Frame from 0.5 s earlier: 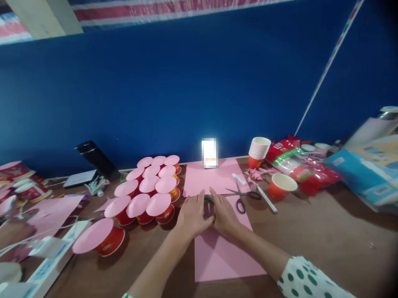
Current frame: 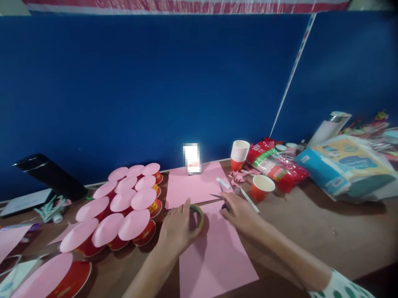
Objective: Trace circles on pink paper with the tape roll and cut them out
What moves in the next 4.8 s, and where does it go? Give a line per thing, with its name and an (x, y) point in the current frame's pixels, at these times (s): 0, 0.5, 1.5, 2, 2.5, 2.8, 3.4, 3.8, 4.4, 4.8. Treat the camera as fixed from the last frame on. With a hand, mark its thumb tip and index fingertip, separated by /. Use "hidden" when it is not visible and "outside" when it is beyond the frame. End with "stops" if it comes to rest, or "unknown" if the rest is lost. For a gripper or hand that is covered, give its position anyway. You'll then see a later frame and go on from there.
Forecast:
white pen: (249, 200) (245, 198) (230, 209) (236, 205) (242, 200) (243, 198) (229, 201) (204, 193) stops
black-handled scissors: (224, 199) (224, 199) (224, 199) (228, 200) (235, 196) (236, 193) (232, 191) (238, 194) stops
right hand: (223, 210)/(219, 194) (252, 203)/(249, 202) (229, 211)/(230, 210) (237, 208)/(239, 209) (241, 202)/(241, 201) (242, 200)/(244, 199) (229, 200)/(223, 199) (206, 196)/(197, 189) (200, 203)/(201, 197) (198, 201)/(199, 198)

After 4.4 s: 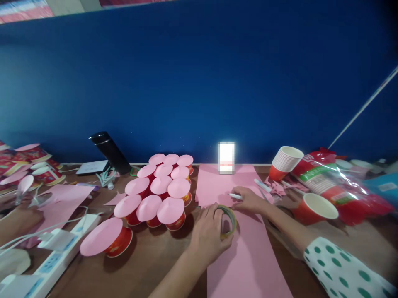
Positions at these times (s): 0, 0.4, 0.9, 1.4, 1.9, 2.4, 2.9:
white pen: (236, 196) (234, 197) (239, 191) (237, 203) stops
left hand: (229, 229)/(227, 211) (228, 229)/(226, 212) (228, 231)/(224, 212) (230, 233)/(225, 211) (222, 236)/(227, 232) (233, 235)/(226, 215) (227, 225)/(230, 224)
right hand: (233, 206)/(234, 201) (231, 204)/(233, 201) (232, 198)/(235, 197) (230, 210)/(226, 205) (231, 212)/(225, 207) (228, 208)/(225, 207) (228, 209)/(225, 207)

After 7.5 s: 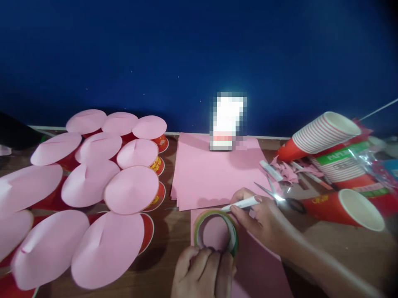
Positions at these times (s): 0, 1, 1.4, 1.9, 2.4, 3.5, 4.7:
yellow-green tape roll: (215, 234) (223, 248) (223, 252) (223, 252) (221, 250) (221, 263) (219, 257)
white pen: (244, 204) (275, 271) outside outside outside (244, 252) (235, 233)
left hand: (226, 260)/(231, 256) (238, 276)/(235, 273) (239, 276)/(235, 275) (239, 274)/(228, 274) (237, 272)/(225, 271) (239, 275)/(225, 269) (216, 234)/(206, 222)
right hand: (235, 206)/(236, 213) (267, 267)/(266, 270) (264, 294)/(262, 296) outside outside outside/(218, 257) (239, 267)/(216, 231)

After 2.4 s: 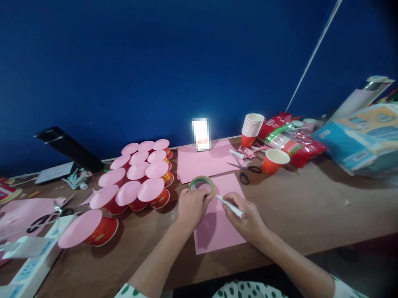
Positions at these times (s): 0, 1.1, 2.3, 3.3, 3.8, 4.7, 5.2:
white pen: (231, 207) (206, 177) (206, 177) stops
left hand: (211, 195)/(207, 201) (210, 194)/(207, 199) (196, 178)/(193, 177) (209, 208)/(207, 196) (196, 200)/(193, 190) (212, 212)/(212, 205) (201, 202)/(203, 202)
right hand: (227, 205)/(224, 201) (209, 198)/(196, 182) (212, 194)/(197, 177) (208, 194)/(196, 178) (210, 194)/(197, 178) (208, 194)/(195, 179) (207, 195)/(194, 178)

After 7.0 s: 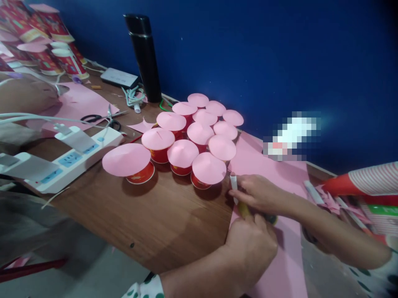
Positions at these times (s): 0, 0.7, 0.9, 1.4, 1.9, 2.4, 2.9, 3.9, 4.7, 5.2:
yellow-green tape roll: (256, 212) (257, 211) (257, 211) (256, 209) (258, 206) (261, 207) (270, 214) (261, 211) (256, 205) (256, 206)
white pen: (234, 187) (233, 185) (234, 182) (237, 174) (295, 193) (349, 230) (296, 233) (293, 232) (245, 248) (243, 238)
left hand: (265, 229)/(261, 227) (264, 230)/(261, 226) (265, 231)/(261, 226) (265, 231)/(261, 229) (259, 227)/(258, 223) (265, 226)/(258, 225) (262, 228)/(266, 216) (257, 193)/(253, 187) stops
right hand: (231, 191)/(235, 196) (230, 188)/(230, 192) (231, 184)/(231, 188) (234, 177)/(239, 184) (284, 190)/(279, 184) (337, 231)/(323, 211) (284, 240)/(281, 232) (283, 234)/(279, 229) (247, 249)/(243, 235) (244, 239)/(240, 225)

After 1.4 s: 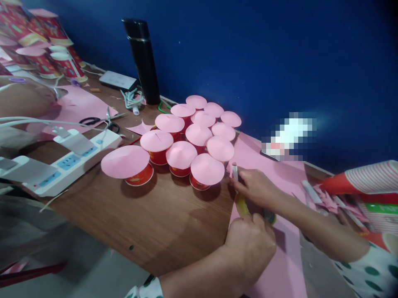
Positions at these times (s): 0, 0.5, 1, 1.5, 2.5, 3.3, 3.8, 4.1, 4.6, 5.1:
yellow-green tape roll: (255, 209) (256, 206) (259, 207) (269, 214) (259, 211) (255, 206) stops
white pen: (235, 175) (292, 192) (346, 229) (295, 232) (292, 231) (244, 248) (242, 239) (242, 236) (249, 247) (277, 265)
left hand: (264, 231)/(260, 229) (258, 227)/(257, 223) (263, 226)/(257, 225) (260, 228)/(265, 216) (256, 193)/(251, 187) (255, 190)/(252, 187) stops
right hand: (232, 178)/(238, 185) (281, 190)/(276, 184) (334, 229)/(320, 210) (282, 240)/(279, 232) (282, 234)/(278, 229) (246, 249)/(242, 235) (243, 240)/(239, 225) (241, 236)/(238, 223) (255, 249)/(249, 247) (275, 266)/(267, 252)

